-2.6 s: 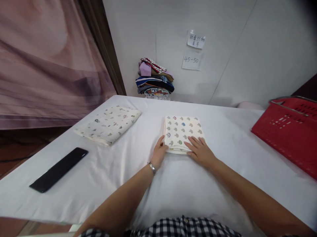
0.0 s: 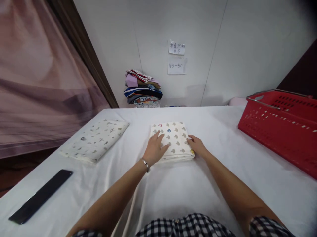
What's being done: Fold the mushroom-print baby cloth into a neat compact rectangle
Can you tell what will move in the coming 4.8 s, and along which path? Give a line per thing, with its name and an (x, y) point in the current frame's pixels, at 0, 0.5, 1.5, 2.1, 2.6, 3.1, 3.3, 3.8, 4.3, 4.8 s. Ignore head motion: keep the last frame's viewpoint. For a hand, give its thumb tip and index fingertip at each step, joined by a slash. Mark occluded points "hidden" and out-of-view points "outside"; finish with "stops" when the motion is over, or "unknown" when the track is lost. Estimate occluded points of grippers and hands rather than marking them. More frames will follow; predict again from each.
cream mushroom-print baby cloth: (170, 139) (171, 138) (170, 141) (171, 141) (171, 140) (172, 141) (172, 141) (172, 139) (178, 141) (179, 141)
right hand: (188, 139)/(187, 136) (185, 146)/(185, 139) (184, 126)/(181, 123) (185, 129)/(180, 124) (184, 121)/(182, 118) (175, 136)/(175, 130) (181, 138)/(183, 131) (190, 145)/(192, 133) (202, 135)/(201, 132) (196, 147)/(192, 146)

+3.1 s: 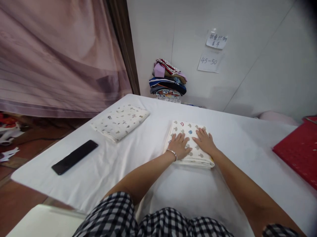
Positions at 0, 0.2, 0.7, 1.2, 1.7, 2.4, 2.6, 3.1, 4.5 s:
cream mushroom-print baby cloth: (190, 142) (191, 142) (191, 140) (198, 144) stops
left hand: (192, 149)/(189, 139) (187, 142)/(184, 133) (176, 137)/(168, 132) (184, 148)/(172, 139) (206, 167)/(203, 163) (207, 172)/(203, 171) (204, 176)/(203, 177) (169, 137)/(168, 132) (168, 133)/(171, 128)
right hand: (194, 138)/(195, 131) (201, 142)/(204, 135) (210, 152)/(213, 140) (226, 146)/(225, 141) (218, 157)/(212, 154) (219, 161)/(213, 159) (204, 164)/(199, 162) (195, 178)/(195, 165) (200, 175)/(194, 166)

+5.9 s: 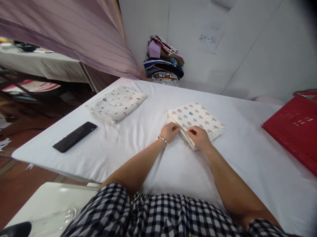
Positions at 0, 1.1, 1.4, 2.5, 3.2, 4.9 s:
left hand: (179, 129)/(179, 128) (178, 130)/(179, 133) (180, 131)/(180, 136) (180, 129)/(181, 131) (185, 133)/(184, 135) unknown
right hand: (188, 132)/(188, 133) (193, 132)/(190, 131) (190, 135)/(187, 135) (193, 132)/(190, 131) (187, 139)/(187, 136) (192, 133)/(190, 128)

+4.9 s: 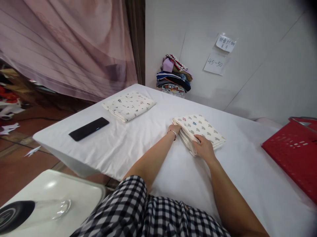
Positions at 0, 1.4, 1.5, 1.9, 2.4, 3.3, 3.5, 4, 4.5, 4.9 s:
right hand: (195, 141)/(193, 136) (194, 120)/(195, 117) (194, 120)/(195, 117) (194, 120)/(195, 117) (194, 120)/(195, 117) (190, 147)/(189, 135) (193, 143)/(193, 131) (201, 137)/(201, 133) (191, 147)/(190, 137) (192, 152)/(189, 140)

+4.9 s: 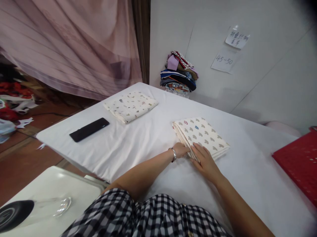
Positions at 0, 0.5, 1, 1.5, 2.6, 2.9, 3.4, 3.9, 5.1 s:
left hand: (190, 151)/(187, 153) (191, 150)/(186, 153) (189, 146)/(184, 147) (175, 124)/(172, 126) (192, 138)/(193, 134) (206, 155)/(205, 151) (205, 157)/(203, 158) (204, 163)/(204, 163) (214, 171)/(220, 164)
right hand: (193, 159)/(190, 146) (197, 159)/(194, 146) (199, 161)/(192, 149) (196, 162)/(192, 151) (204, 166)/(200, 155) (233, 151)/(229, 149) (227, 146)/(221, 143) (227, 147)/(222, 145) (224, 134)/(229, 132)

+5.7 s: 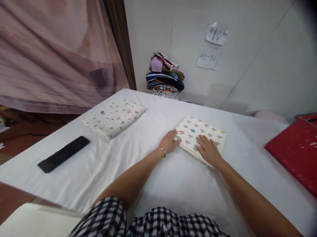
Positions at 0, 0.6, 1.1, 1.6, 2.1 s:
cream mushroom-print baby cloth: (200, 138) (193, 146) (184, 158) (184, 157) (187, 154)
left hand: (180, 139)/(178, 133) (175, 143)/(171, 134) (166, 162)/(160, 148) (167, 155)/(160, 142) unknown
right hand: (197, 146)/(195, 139) (194, 157)/(191, 146) (190, 169)/(184, 155) (186, 166)/(182, 154) (199, 143)/(201, 135)

